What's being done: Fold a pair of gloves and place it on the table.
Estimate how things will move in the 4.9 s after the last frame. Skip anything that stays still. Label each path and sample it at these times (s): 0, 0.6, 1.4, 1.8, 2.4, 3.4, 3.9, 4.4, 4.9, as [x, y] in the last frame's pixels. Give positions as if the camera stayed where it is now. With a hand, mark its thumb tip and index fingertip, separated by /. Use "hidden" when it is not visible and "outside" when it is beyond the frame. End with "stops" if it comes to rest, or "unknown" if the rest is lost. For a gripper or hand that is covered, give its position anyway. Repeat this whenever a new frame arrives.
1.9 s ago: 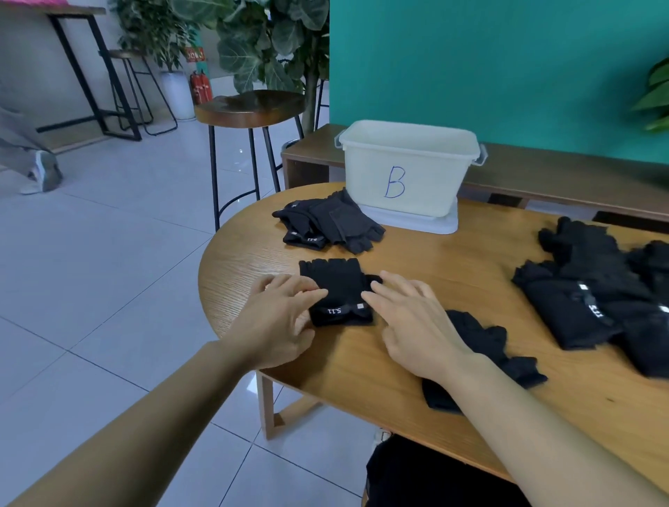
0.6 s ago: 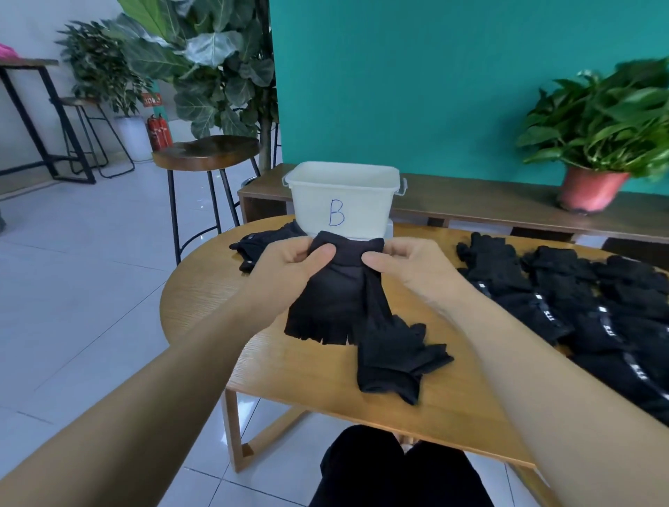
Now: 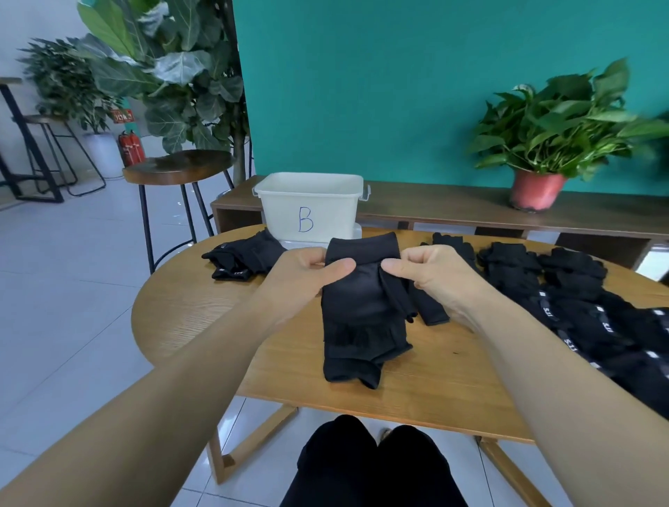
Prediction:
black fingerless glove: [363, 287] [371, 296] [362, 270] [363, 284] [356, 323] [356, 338] [355, 342] [353, 347] [350, 345]
black fingerless glove: [358, 362] [358, 362] [358, 362] [358, 362] [358, 362] [358, 362] [353, 382] stops
left hand: [350, 262]/[355, 259] [350, 282]/[349, 273] [342, 262]/[347, 257] [342, 282]/[348, 280] [331, 338]/[338, 327] [325, 365]/[340, 339] [349, 381]/[344, 356] [351, 325]/[349, 305] [340, 349]/[332, 315]
right hand: [382, 263]/[392, 279] [390, 275]/[415, 283] [379, 259]/[376, 260] [381, 279]/[377, 277] [387, 314]/[377, 316] [384, 374]/[373, 351] [365, 391]/[373, 370] [355, 337]/[361, 306] [356, 346]/[369, 316]

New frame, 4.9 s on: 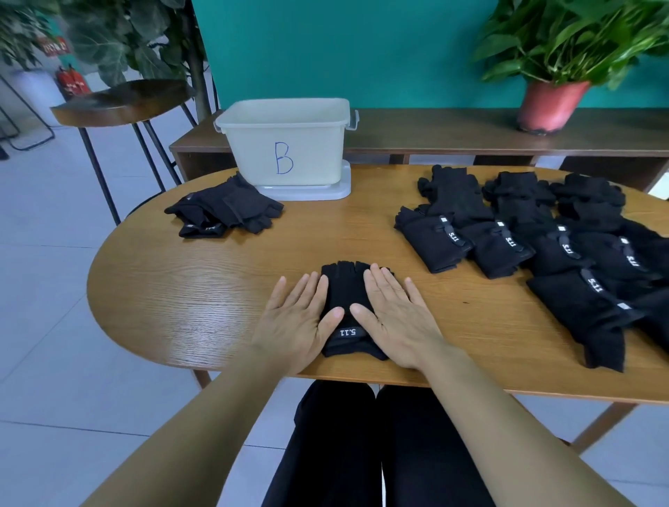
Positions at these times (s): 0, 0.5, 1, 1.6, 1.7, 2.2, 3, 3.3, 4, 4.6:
black fingerless glove: [347, 303] [355, 299] [358, 303] [366, 291] [366, 295] [366, 294] [448, 317] [473, 313] [473, 297] [506, 303]
left hand: [336, 311]/[324, 270] [342, 356]/[340, 326] [352, 356]/[355, 328] [352, 273]/[339, 251] [351, 275]/[329, 251] [347, 292]/[347, 264] [447, 316]/[471, 280] [478, 306]/[515, 274] [468, 290]/[497, 261] [383, 281]/[388, 247]
right hand: [355, 305]/[367, 268] [387, 337]/[389, 290] [395, 344]/[380, 315] [400, 276]/[400, 279] [399, 277]/[403, 273] [397, 268]/[396, 252] [477, 331]/[488, 313] [496, 324]/[529, 309] [498, 308]/[522, 293] [442, 284]/[455, 264]

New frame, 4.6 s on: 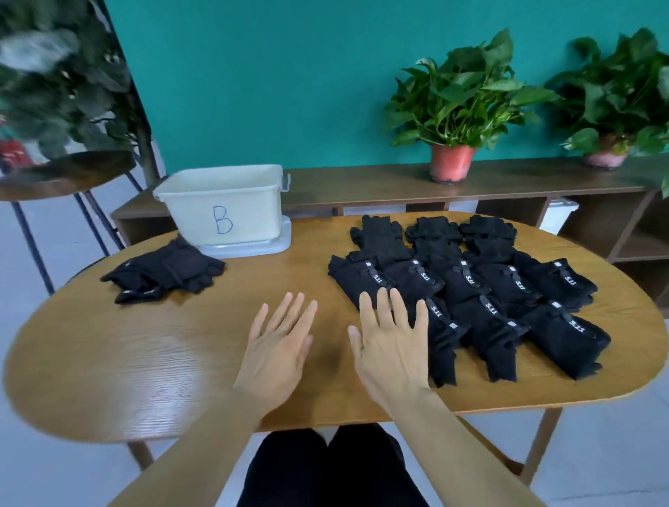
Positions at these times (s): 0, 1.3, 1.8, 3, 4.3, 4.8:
black fingerless glove: [188, 263] [180, 266] [199, 287] [203, 273] [273, 267] [290, 343]
black fingerless glove: hidden [120, 260] [127, 293] hidden [151, 300] [151, 300]
left hand: [308, 327]/[312, 295] [161, 266]/[154, 256] [177, 300]/[174, 278] [188, 261]/[192, 255] [255, 261]/[259, 257] [258, 385]/[273, 363]
right hand: [357, 323]/[372, 304] [188, 277]/[189, 261] [234, 289]/[213, 275] [221, 260]/[207, 253] [289, 257]/[276, 258] [333, 368]/[315, 363]

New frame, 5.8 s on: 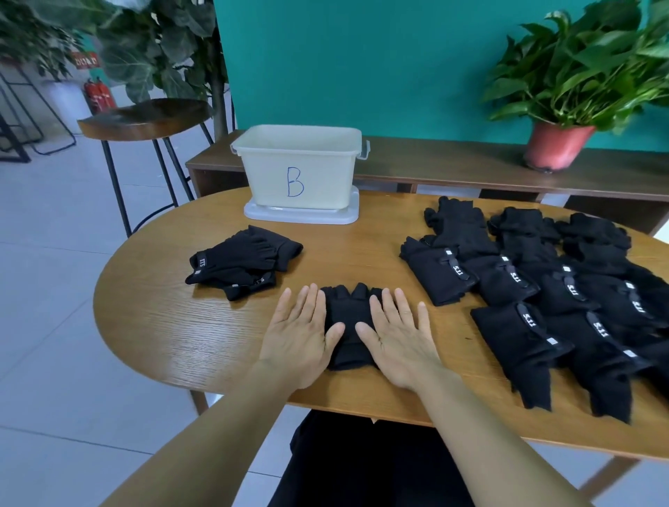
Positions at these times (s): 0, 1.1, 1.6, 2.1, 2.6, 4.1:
black fingerless glove: [230, 257] [210, 257] [203, 256] [253, 229] [329, 240] [367, 251]
left hand: [338, 324]/[321, 282] [198, 273]/[201, 244] [195, 268]/[201, 249] [236, 211]/[234, 207] [298, 223]/[304, 208] [341, 234]/[347, 236]
right hand: [361, 320]/[374, 291] [212, 266]/[215, 245] [197, 250]/[200, 251] [264, 213]/[254, 212] [340, 206]/[345, 225] [388, 246]/[373, 240]

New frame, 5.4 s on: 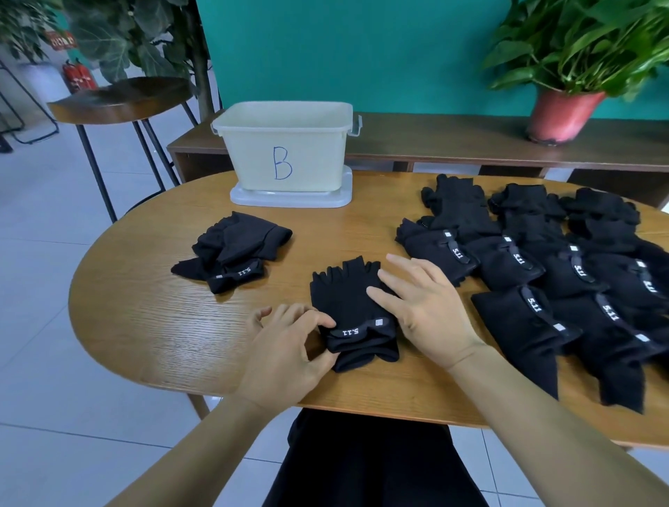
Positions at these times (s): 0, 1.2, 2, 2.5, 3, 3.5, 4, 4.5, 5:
black fingerless glove: [352, 303] [351, 315] [361, 317] [361, 315] [365, 307] [362, 289] [365, 286] [367, 288] [447, 317]
left hand: [335, 348]/[334, 326] [353, 311]/[331, 274] [358, 348]/[348, 315] [340, 356]/[343, 345] [345, 319]/[344, 293] [346, 280]/[325, 254] [342, 295]/[342, 270] [365, 302]/[353, 266] [436, 331]/[440, 289]
right hand: [399, 293]/[378, 290] [347, 308]/[351, 276] [388, 306]/[384, 268] [379, 376]/[376, 311] [384, 315]/[388, 303] [392, 275]/[399, 266] [390, 281]/[394, 269] [378, 310]/[379, 270] [422, 360]/[447, 327]

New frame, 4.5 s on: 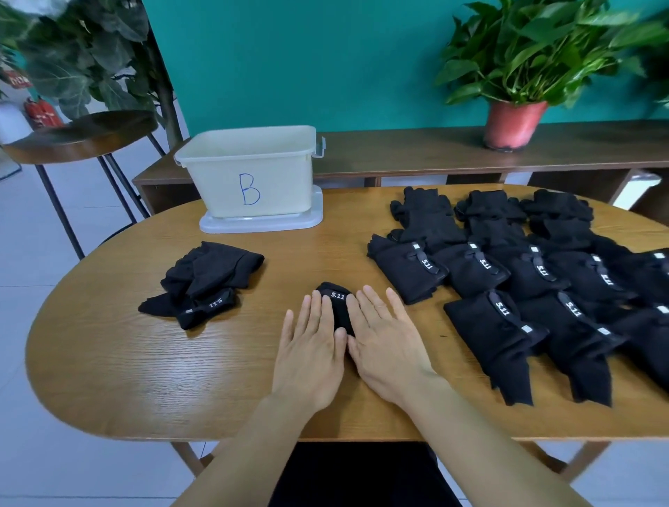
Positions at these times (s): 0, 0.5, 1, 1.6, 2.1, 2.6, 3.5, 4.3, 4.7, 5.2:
black fingerless glove: [339, 308] [418, 330] [432, 327] stops
black fingerless glove: [213, 269] [213, 269] [213, 269] [213, 269] [213, 269] [213, 269] [216, 254] [275, 283] [321, 301] [322, 289]
left hand: [338, 323]/[324, 287] [408, 346]/[411, 302] [425, 328]/[430, 293] [400, 332]/[392, 289] [309, 333]/[303, 285] [212, 293]/[222, 259] [236, 288]/[238, 268] [268, 265]/[267, 256] [297, 271]/[303, 271] [305, 288]/[309, 285]
right hand: [351, 331]/[351, 288] [400, 376]/[422, 339] [416, 363]/[441, 333] [417, 360]/[434, 322] [358, 347]/[372, 315] [269, 296]/[283, 280] [265, 271]/[267, 273] [294, 256]/[300, 260] [331, 268]/[339, 271] [341, 287]/[346, 278]

